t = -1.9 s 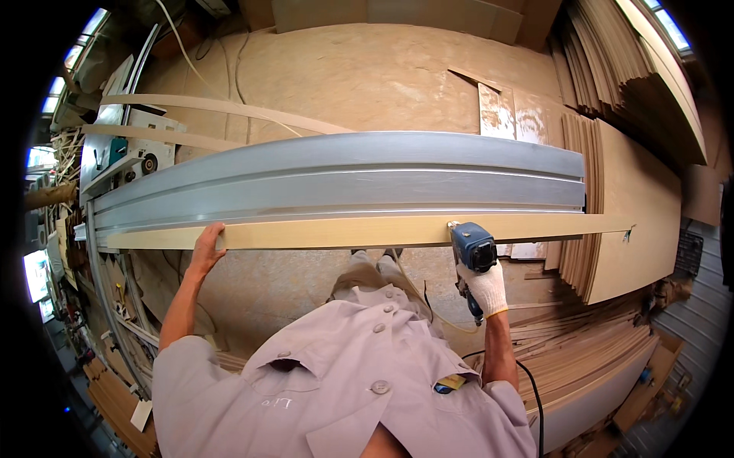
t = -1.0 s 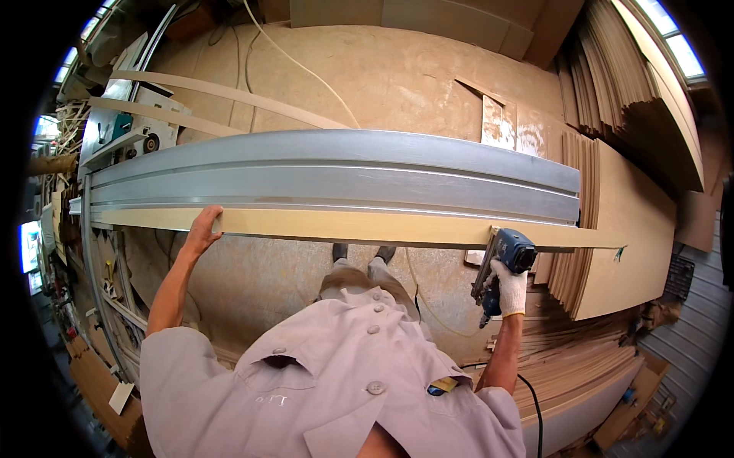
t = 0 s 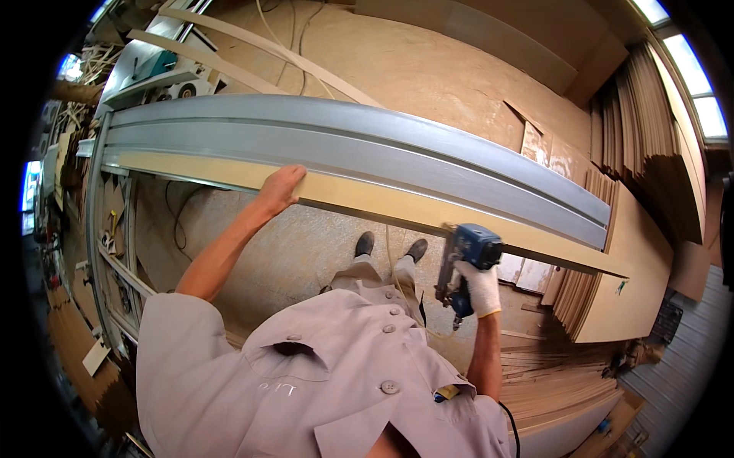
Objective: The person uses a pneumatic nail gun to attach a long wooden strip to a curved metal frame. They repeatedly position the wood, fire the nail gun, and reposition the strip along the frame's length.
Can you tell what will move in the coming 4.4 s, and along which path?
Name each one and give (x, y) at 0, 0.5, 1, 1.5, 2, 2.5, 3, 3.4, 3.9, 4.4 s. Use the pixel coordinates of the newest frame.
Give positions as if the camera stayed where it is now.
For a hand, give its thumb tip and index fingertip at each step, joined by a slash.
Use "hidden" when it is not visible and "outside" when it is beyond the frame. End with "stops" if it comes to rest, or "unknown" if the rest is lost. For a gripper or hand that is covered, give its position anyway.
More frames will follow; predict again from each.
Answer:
blue pneumatic nail gun: (473, 253) (469, 252) (496, 262) (519, 265) (538, 272) (547, 277) (445, 253) (333, 221) (318, 215) (344, 222)
long pale wooden strip: (350, 195) (349, 193) (380, 202) (407, 208) (411, 209) (413, 214) (375, 203) (324, 193) (326, 195) (336, 199)
left hand: (295, 198)/(303, 173) (299, 196)/(307, 172) (290, 195)/(297, 173) (280, 194)/(290, 170) (277, 195)/(287, 171) (278, 196)/(287, 172) (296, 204)/(308, 176) (218, 189)/(225, 163) (208, 186)/(214, 162) (204, 186)/(212, 161)
right hand: (458, 263)/(458, 259) (454, 262)/(455, 261) (481, 270)/(481, 269) (507, 274)/(508, 279) (526, 279)/(526, 279) (532, 281)/(532, 282) (423, 260)/(425, 258) (312, 233)/(320, 231) (296, 223)/(306, 227) (325, 233)/(332, 232)

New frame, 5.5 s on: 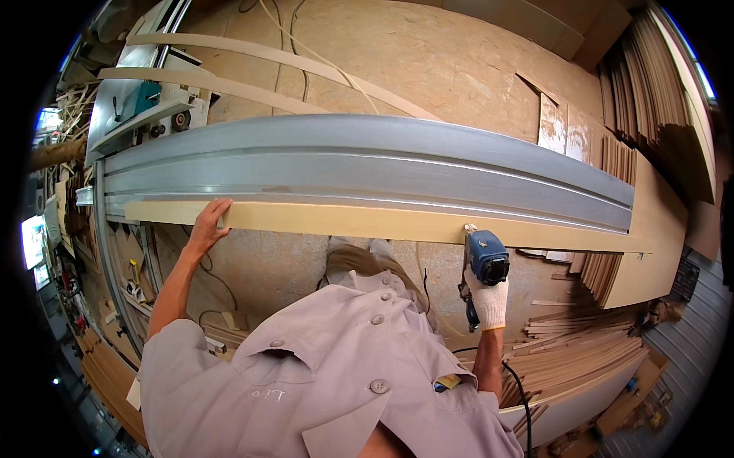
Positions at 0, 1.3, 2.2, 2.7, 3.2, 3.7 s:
blue pneumatic nail gun: (485, 261) (402, 265) (461, 272) (477, 274) (395, 265) (262, 247)
long pale wooden strip: (430, 227) (394, 220) (448, 219) (448, 219) (394, 221) (317, 219)
left hand: (225, 227)/(229, 201) (235, 226)/(237, 198) (225, 223)/(228, 196) (224, 222)/(227, 197) (238, 225)/(241, 198) (196, 224)/(194, 199)
right hand: (469, 270)/(472, 272) (384, 278)/(392, 273) (444, 280)/(447, 284) (457, 280)/(461, 282) (371, 280)/(373, 270) (250, 255)/(254, 250)

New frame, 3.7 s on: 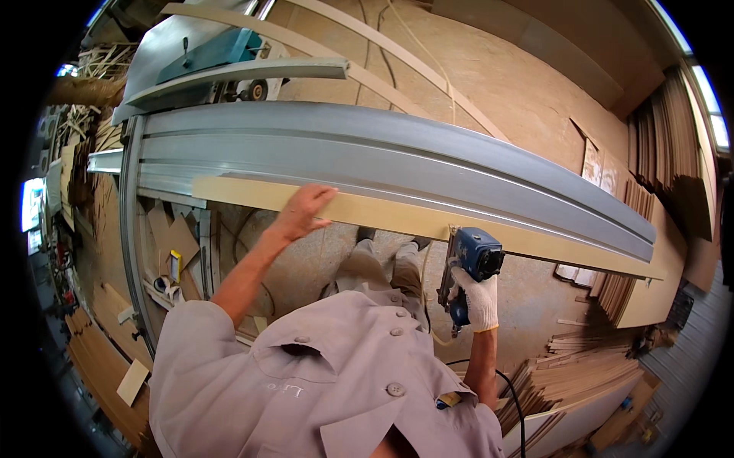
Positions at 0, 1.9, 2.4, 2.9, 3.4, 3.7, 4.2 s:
blue pneumatic nail gun: (474, 260) (504, 271) (525, 275) (524, 271) (517, 312) (521, 334) (524, 327)
long pale wooden strip: (510, 238) (529, 251) (535, 252) (537, 249) (555, 247) (567, 246) (563, 247)
left hand: (323, 221)/(335, 191) (272, 220)/(284, 190) (269, 217)/(281, 187) (268, 216)/(279, 186) (453, 250)/(459, 216) (545, 259)/(551, 236) (542, 254)/(549, 236)
right hand: (456, 268)/(457, 263) (487, 283)/(494, 280) (511, 283)/(514, 285) (507, 281)/(507, 287) (500, 314)/(499, 315) (507, 332)/(509, 330) (511, 327)/(509, 329)

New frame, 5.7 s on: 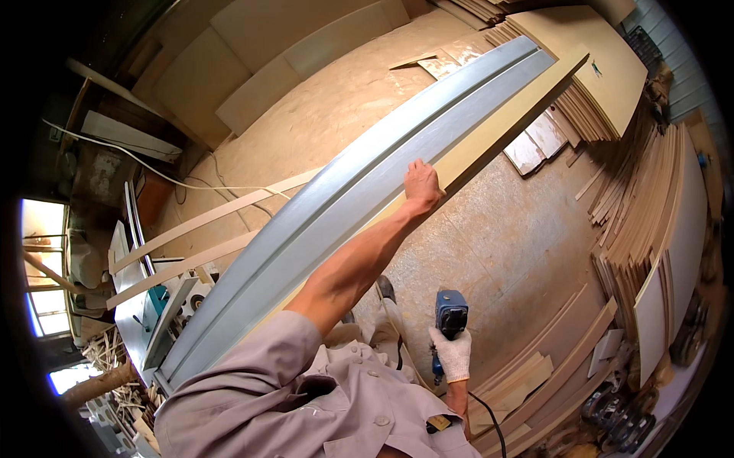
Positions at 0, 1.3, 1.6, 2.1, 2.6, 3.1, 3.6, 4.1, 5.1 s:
blue pneumatic nail gun: (451, 316) (444, 298) (408, 289) (315, 327) (289, 351) (304, 336) (335, 311) (364, 288) (258, 368)
long pale wooden strip: (453, 165) (380, 225) (313, 273) (229, 326) (224, 336) (232, 330) (258, 308) (269, 296) (192, 374)
left hand: (442, 192)/(427, 175) (359, 271)/(343, 249) (270, 352)/(256, 333) (248, 371)/(235, 355) (250, 369)/(236, 353) (249, 369)/(236, 353) (247, 370)/(234, 353) (245, 370)/(232, 354) (222, 388)/(210, 373)
right hand: (432, 329)/(437, 333) (430, 311)/(434, 313) (398, 304)/(402, 302) (313, 348)/(318, 338) (289, 366)/(291, 362) (304, 351)/(308, 350) (335, 329)/(341, 333) (361, 305)/(364, 303) (261, 381)/(262, 377)

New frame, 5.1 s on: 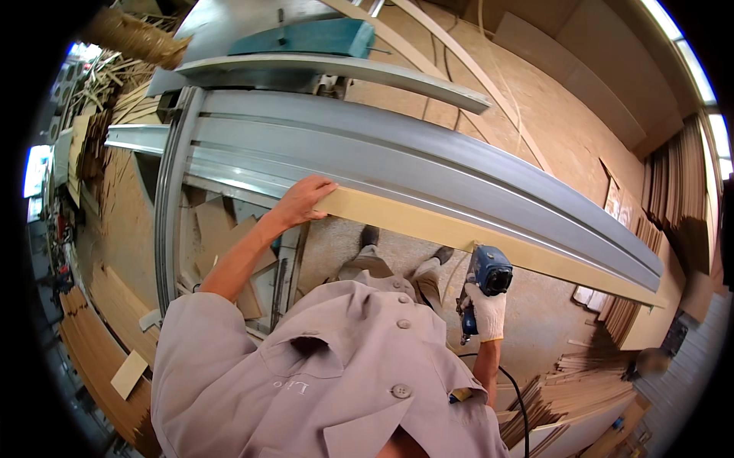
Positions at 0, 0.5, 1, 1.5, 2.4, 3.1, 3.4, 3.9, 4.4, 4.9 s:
blue pneumatic nail gun: (489, 275) (456, 261) (423, 251) (423, 247) (472, 256) (495, 271) (474, 264) (367, 229) (253, 200) (248, 215)
long pale wooden strip: (555, 264) (517, 245) (503, 227) (501, 231) (550, 257) (575, 268) (539, 293) (456, 317) stops
left hand: (322, 213)/(335, 185) (322, 212)/(335, 186) (320, 216)/(334, 187) (321, 218)/(334, 188) (312, 211)/(327, 183) (306, 208)/(319, 180) (307, 207)/(303, 179) (332, 282)/(311, 256) (285, 261)/(267, 250) (279, 274)/(273, 270)
right hand: (471, 286)/(472, 282) (434, 273)/(441, 266) (403, 266)/(410, 260) (404, 261)/(410, 260) (456, 267)/(459, 267) (479, 281)/(481, 279) (460, 282)/(464, 275) (358, 243)/(365, 231) (239, 203)/(240, 200) (225, 229)/(229, 221)

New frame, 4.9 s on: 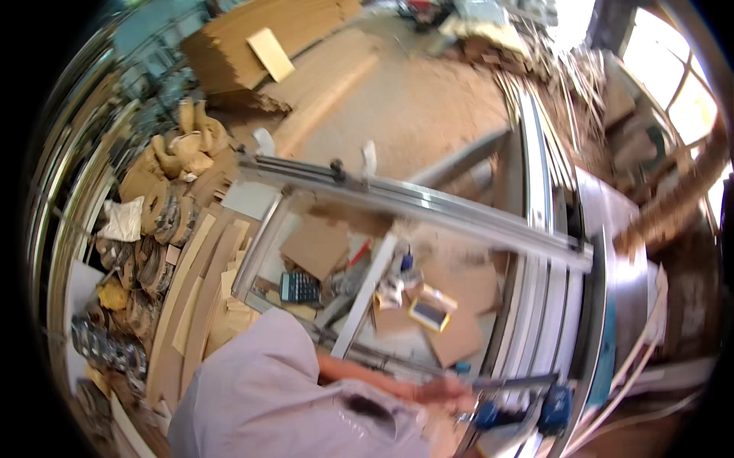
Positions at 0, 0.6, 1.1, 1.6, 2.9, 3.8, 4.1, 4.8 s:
blue pneumatic nail gun: (534, 410) (520, 437) (516, 445) (514, 445) (507, 440) (502, 442) (503, 442) (494, 444)
strip of metal nails: (429, 313) (429, 313) (434, 312) (433, 307) (514, 411) (515, 416) (517, 417) hidden
left hand: (460, 400)/(465, 395) (420, 312)/(424, 306) (422, 311)/(420, 306) (423, 307)/(425, 304) (499, 411)/(500, 406) stops
right hand: (539, 408)/(534, 396) (525, 437)/(522, 429) (519, 443)/(507, 441) (516, 442)/(507, 442) (508, 435)/(507, 427) (501, 437)/(500, 428) (502, 437)/(504, 428) (497, 441)/(498, 432)

